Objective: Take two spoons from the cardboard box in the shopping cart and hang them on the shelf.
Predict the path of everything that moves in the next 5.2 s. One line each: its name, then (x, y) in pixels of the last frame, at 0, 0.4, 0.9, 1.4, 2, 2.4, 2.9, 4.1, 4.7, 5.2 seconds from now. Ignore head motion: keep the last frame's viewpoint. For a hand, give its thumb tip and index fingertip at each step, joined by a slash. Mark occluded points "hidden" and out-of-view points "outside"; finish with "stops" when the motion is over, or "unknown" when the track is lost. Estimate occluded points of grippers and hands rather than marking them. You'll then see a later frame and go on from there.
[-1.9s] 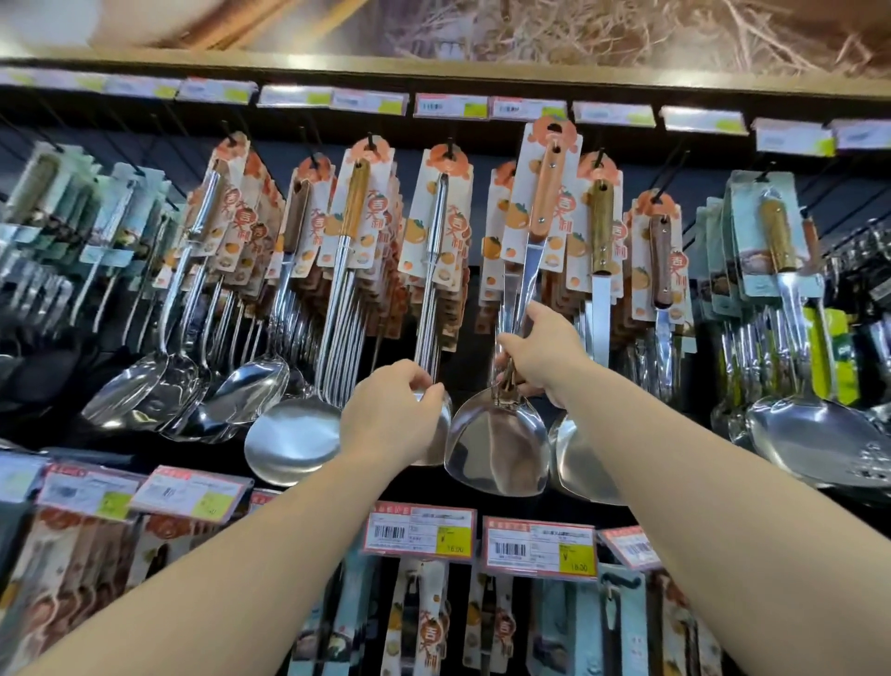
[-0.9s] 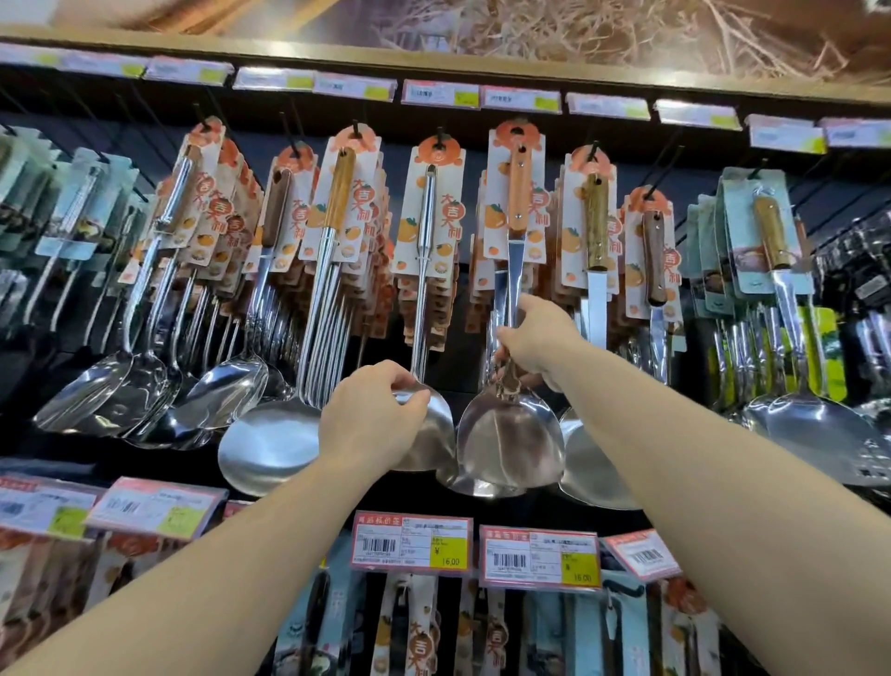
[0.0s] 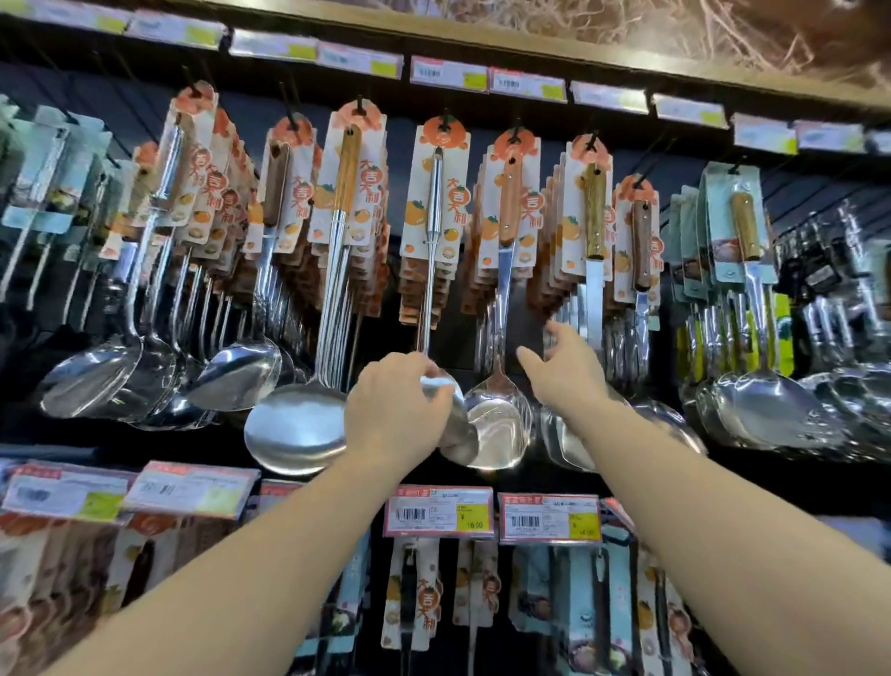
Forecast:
left hand: (444, 378)/(438, 374) (550, 396)/(533, 379) outside unknown
right hand: (520, 342)/(547, 321) (608, 385)/(628, 350) outside unknown

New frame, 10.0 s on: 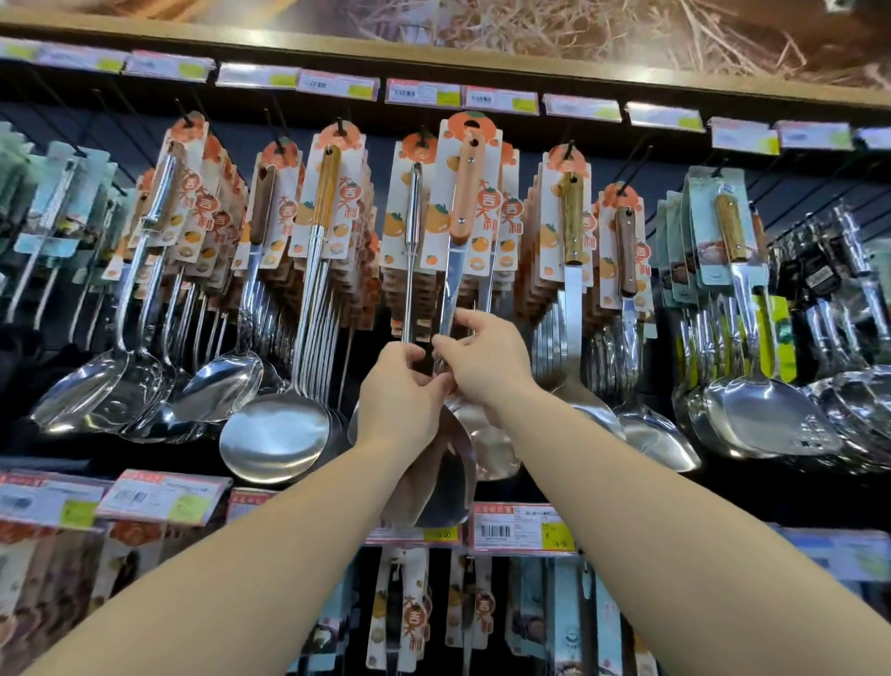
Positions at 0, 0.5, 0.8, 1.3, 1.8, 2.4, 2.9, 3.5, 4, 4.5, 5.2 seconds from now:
wooden-handled steel spatula: (448, 309) (486, 299) (485, 293) (480, 299) (490, 296) (487, 305) (483, 301) (483, 301) (483, 301) (483, 301) hidden
left hand: (453, 367)/(422, 346) (409, 347)/(400, 342) (410, 355)/(400, 349) (411, 361)/(400, 354) (403, 364)/(392, 357) (396, 374)/(386, 368) (457, 407)/(444, 390) (465, 432)/(442, 442) (448, 455)/(423, 432) outside/(613, 653) unknown
right hand: (435, 336)/(437, 313) (482, 324)/(495, 283) (488, 314)/(496, 276) (481, 326)/(483, 287) (489, 323)/(497, 285) (474, 343)/(492, 319) (501, 398)/(498, 375) (513, 422)/(501, 399) (551, 442)/(526, 413) outside/(795, 660) unknown

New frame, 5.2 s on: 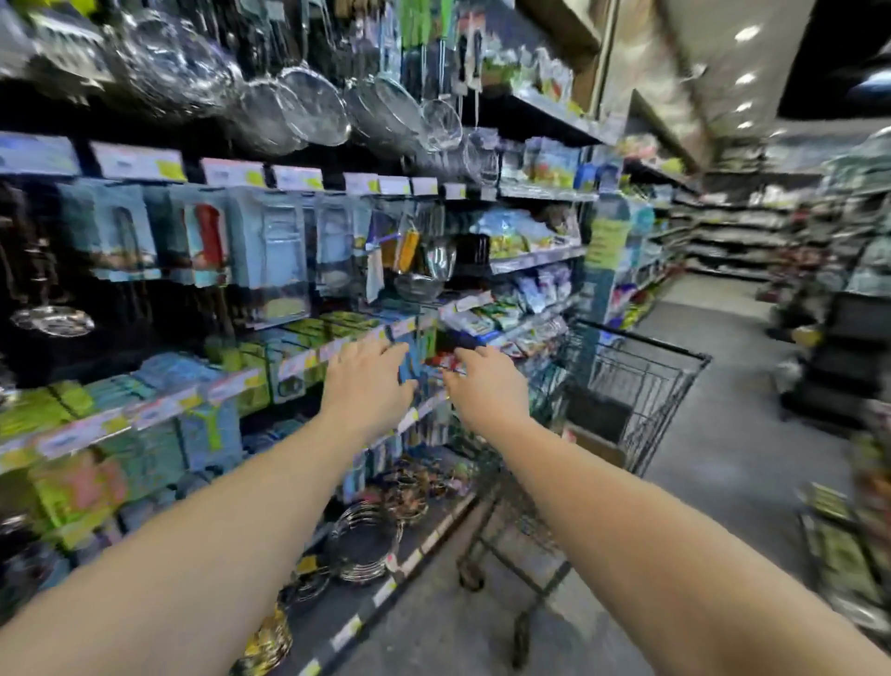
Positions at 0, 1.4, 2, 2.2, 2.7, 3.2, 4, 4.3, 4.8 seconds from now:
small steel ladle on orange card: hidden (555, 467) (555, 467) (555, 465) (562, 450) (552, 432) (567, 445) (562, 445) (543, 447)
left hand: (418, 372)/(402, 340) (544, 393)/(538, 383) (538, 450)/(535, 446) (539, 453)/(536, 448) (550, 451)/(546, 448) (558, 456)/(558, 454) (544, 469)/(546, 467) (554, 456)/(553, 464) (536, 455)/(534, 456)
right hand: (445, 367)/(458, 347) (579, 402)/(582, 404) (550, 466)/(554, 473) (548, 471)/(551, 473) (557, 455)/(556, 453) (555, 440)/(553, 439) (568, 450)/(566, 449) (561, 449)/(560, 448) (561, 474)/(561, 480)

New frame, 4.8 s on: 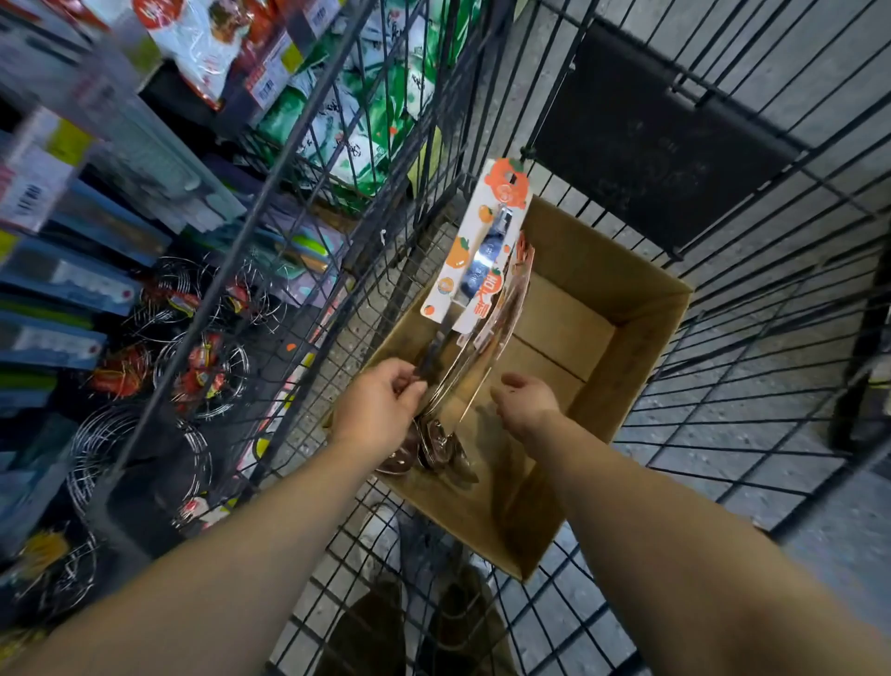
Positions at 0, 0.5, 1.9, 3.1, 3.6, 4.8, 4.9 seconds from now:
small steel ladle on orange card: (494, 360) (517, 359) hidden hidden hidden hidden hidden
right hand: (494, 387)/(495, 379) (482, 410)/(487, 395) unknown

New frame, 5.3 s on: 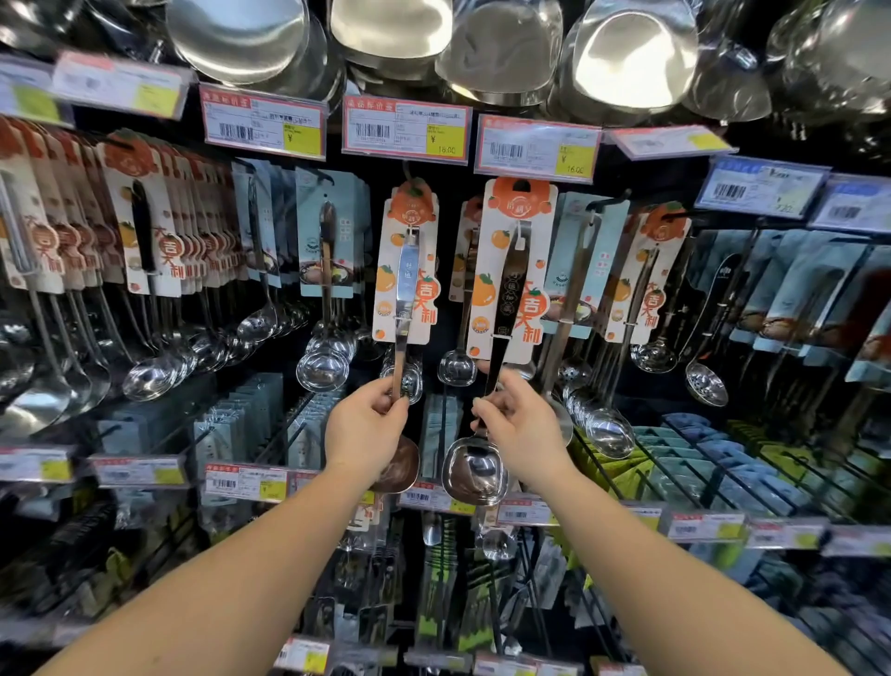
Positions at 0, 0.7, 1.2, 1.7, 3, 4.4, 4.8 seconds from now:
small steel ladle on orange card: (401, 342) (403, 343) (415, 345) (461, 352) (482, 325) hidden hidden
small steel ladle on orange card: (498, 351) (491, 329) (475, 317) hidden hidden hidden hidden
left hand: (403, 395)/(398, 373) (405, 395)/(414, 384) (412, 402)/(408, 383) (451, 413)/(448, 397) (413, 395)/(402, 373) outside outside
right hand: (476, 398)/(473, 367) (474, 366)/(479, 336) (457, 355)/(472, 346) (460, 375)/(459, 374) (483, 338)/(475, 347) unknown

